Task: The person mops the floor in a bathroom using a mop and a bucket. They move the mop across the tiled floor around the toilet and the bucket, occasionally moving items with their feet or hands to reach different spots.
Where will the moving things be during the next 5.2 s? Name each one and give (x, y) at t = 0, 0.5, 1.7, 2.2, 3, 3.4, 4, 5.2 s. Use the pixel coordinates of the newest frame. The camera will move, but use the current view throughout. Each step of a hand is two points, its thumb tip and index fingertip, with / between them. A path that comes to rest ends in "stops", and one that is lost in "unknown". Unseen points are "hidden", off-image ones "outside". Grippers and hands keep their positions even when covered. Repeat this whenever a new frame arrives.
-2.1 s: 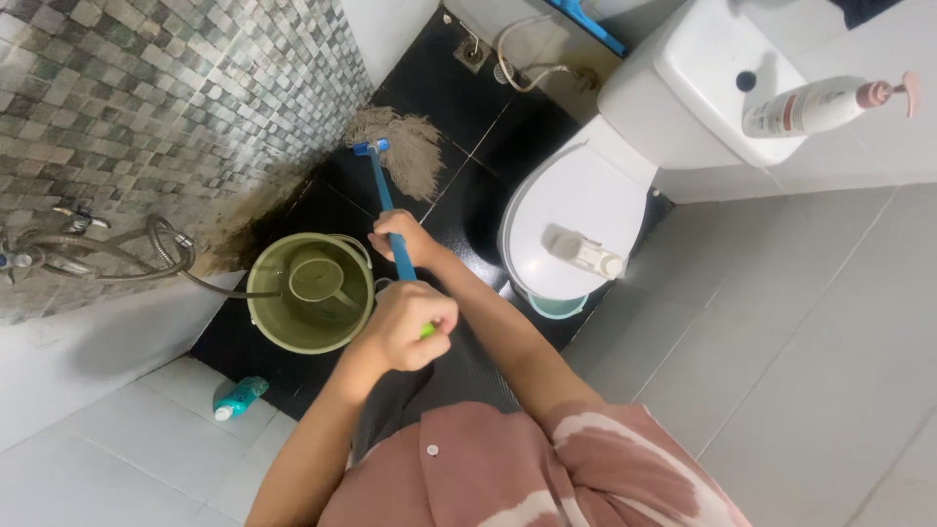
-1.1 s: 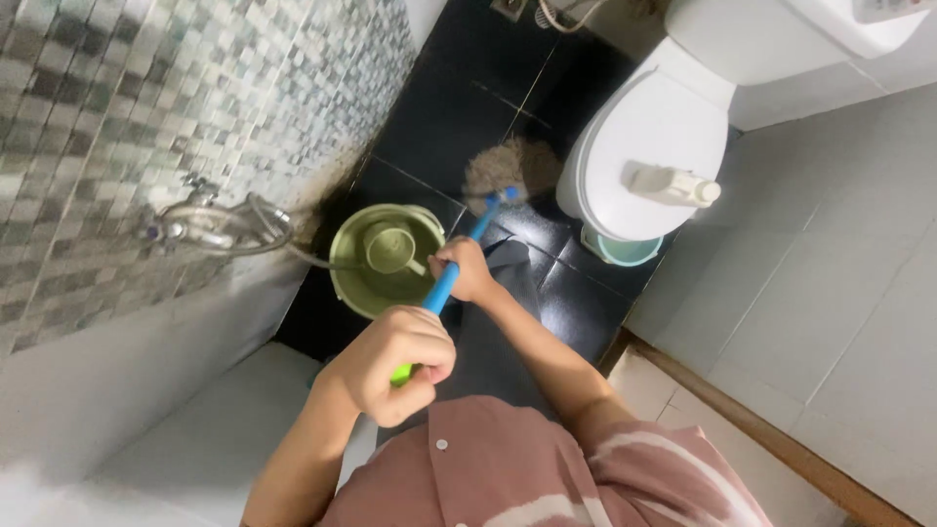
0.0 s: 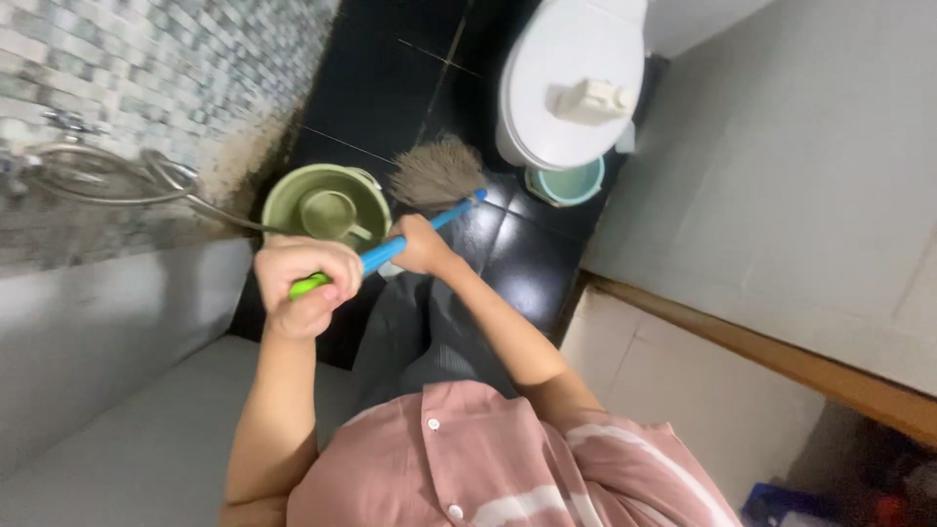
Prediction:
string mop with blue handle: (445, 218) (587, 293) (364, 213) (556, 264) (436, 235) (292, 168) (326, 187) (509, 283)
left hand: (336, 292)/(338, 295) (535, 316)/(531, 320) (343, 402)/(338, 383) (478, 369)/(475, 355) (364, 443)/(356, 423) (346, 351)/(328, 351) (181, 327)/(193, 322) (472, 439)/(462, 437)
right hand: (387, 253)/(389, 251) (523, 285)/(526, 288) (345, 271)/(350, 266) (487, 279)/(489, 279) (385, 258)/(398, 274) (290, 224)/(310, 231) (279, 239)/(288, 236) (445, 298)/(451, 305)

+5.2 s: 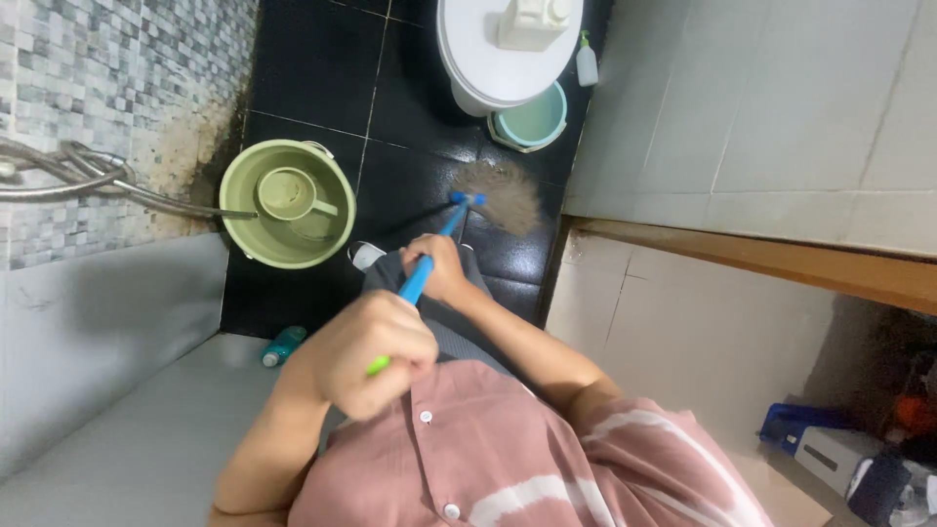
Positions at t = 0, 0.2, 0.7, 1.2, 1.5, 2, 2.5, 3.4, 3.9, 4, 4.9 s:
string mop with blue handle: (451, 225) (361, 210) (292, 182) (429, 197) (494, 225) (362, 170) (195, 108) (430, 194) (503, 244) (489, 241) (398, 236)
left hand: (402, 374)/(392, 373) (376, 367)/(364, 367) (326, 358)/(316, 345) (291, 317)/(292, 307) (370, 288)/(378, 278) (230, 352)/(225, 330) (268, 277)/(250, 271) (282, 252)/(293, 256) (399, 336)/(395, 330) (404, 376)/(399, 366) (409, 410)/(395, 396)
right hand: (404, 259)/(411, 266) (344, 250)/(359, 258) (295, 241)/(310, 244) (377, 236)/(387, 233) (443, 233)/(451, 237) (324, 210)/(337, 224) (219, 171)/(239, 177) (375, 220)/(377, 218) (441, 261)/(446, 264) (428, 268)/(439, 274) (371, 289)/(379, 283)

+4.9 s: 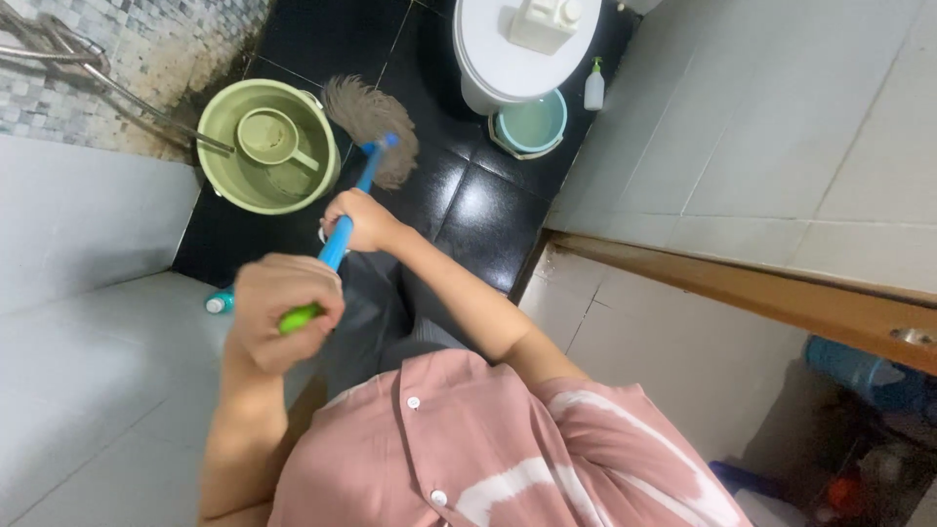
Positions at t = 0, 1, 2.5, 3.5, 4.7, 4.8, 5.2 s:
string mop with blue handle: (366, 179) (346, 218) (469, 221) (246, 107) (376, 167) (362, 153) (341, 66)
left hand: (332, 331)/(321, 317) (287, 356)/(274, 352) (382, 329)/(379, 322) (252, 259)/(241, 257) (323, 316)/(309, 310) (334, 312)/(319, 309) (360, 186)/(348, 188)
right hand: (328, 238)/(338, 235) (324, 269)/(339, 272) (447, 254)/(455, 258) (264, 174)/(273, 176) (385, 191)/(387, 210) (373, 181)/(377, 198) (353, 112)/(368, 126)

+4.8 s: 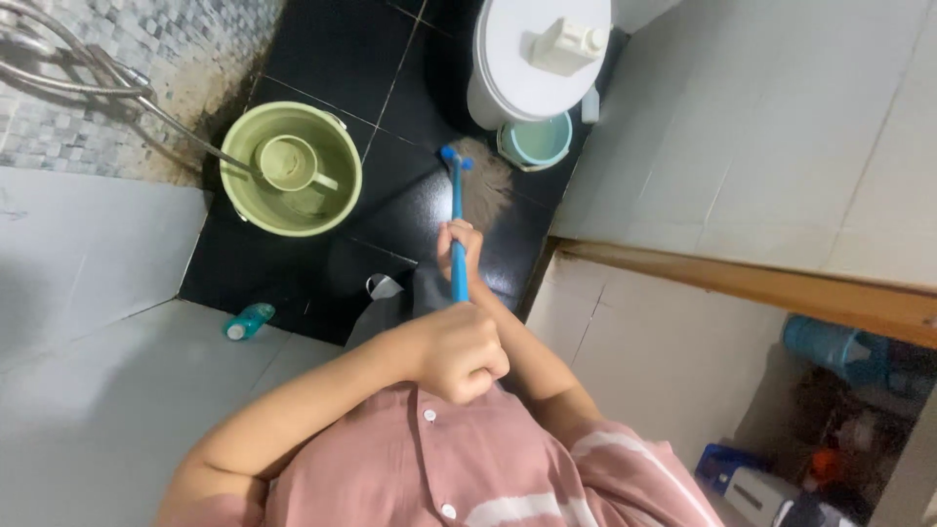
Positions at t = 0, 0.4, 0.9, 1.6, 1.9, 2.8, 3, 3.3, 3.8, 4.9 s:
string mop with blue handle: (457, 205) (434, 121) (488, 129) (490, 84) (408, 44) (488, 110) (506, 123) (489, 75) (391, 47) (534, 64)
left hand: (475, 371)/(462, 369) (491, 248)/(480, 250) (434, 134)/(436, 143) (551, 164)/(536, 168) (534, 139)/(526, 145) (388, 102)/(401, 105) (402, 114)/(416, 118) (495, 101)/(491, 109) (520, 107)/(512, 111) (463, 3)/(465, 26)
right hand: (444, 222)/(447, 239) (418, 156)/(433, 169) (430, 176)/(436, 177) (453, 145)/(467, 161) (399, 105)/(418, 117) (434, 167)/(440, 169) (448, 171)/(454, 174) (435, 149)/(447, 148) (389, 110)/(401, 108) (447, 120)/(450, 124)

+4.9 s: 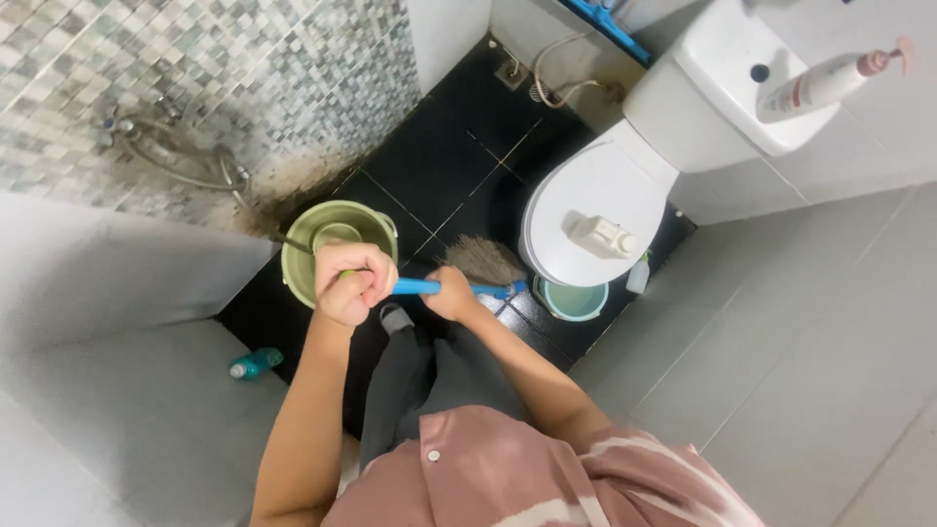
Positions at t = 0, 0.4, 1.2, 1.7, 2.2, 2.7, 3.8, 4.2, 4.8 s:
string mop with blue handle: (483, 290) (478, 217) (492, 40) outside (481, 17) (533, 23) (545, 9) (515, 16) (587, 58)
left hand: (372, 277)/(375, 288) (431, 279)/(419, 275) (452, 134)/(445, 128) outside outside (461, 52)/(451, 45) (607, 80)/(594, 79) (578, 58)/(566, 58) (553, 57)/(545, 65)
right hand: (423, 290)/(426, 293) (444, 230)/(451, 249) (454, 104)/(462, 104) (401, 8)/(428, 32) (411, 49)/(418, 74) (491, 74)/(486, 89) (513, 68)/(522, 84) (482, 100)/(488, 103) (527, 139)/(530, 140)

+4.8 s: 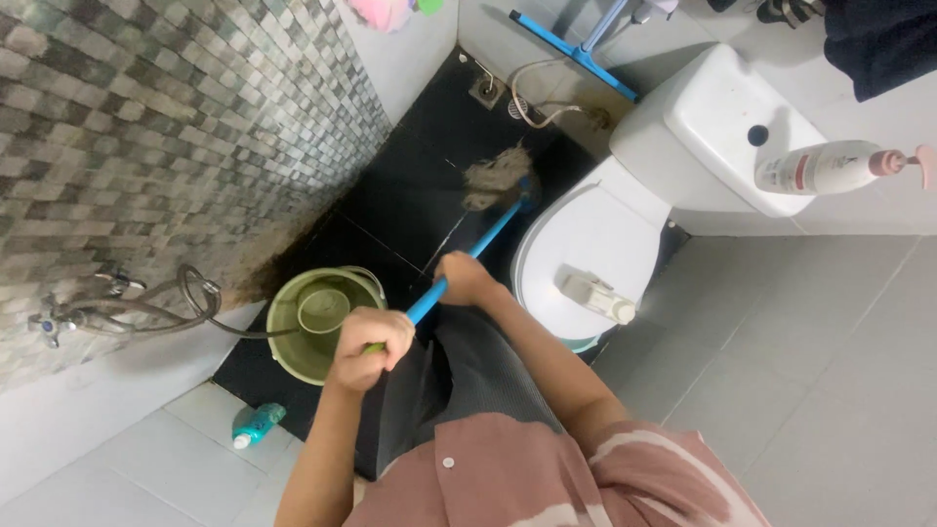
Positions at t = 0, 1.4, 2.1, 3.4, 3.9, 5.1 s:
string mop with blue handle: (483, 243) (220, 428) (389, 476) outside outside outside
left hand: (385, 363)/(382, 361) outside outside outside outside outside
right hand: (438, 293)/(443, 290) (220, 433)/(237, 428) (367, 448)/(378, 442) outside outside outside

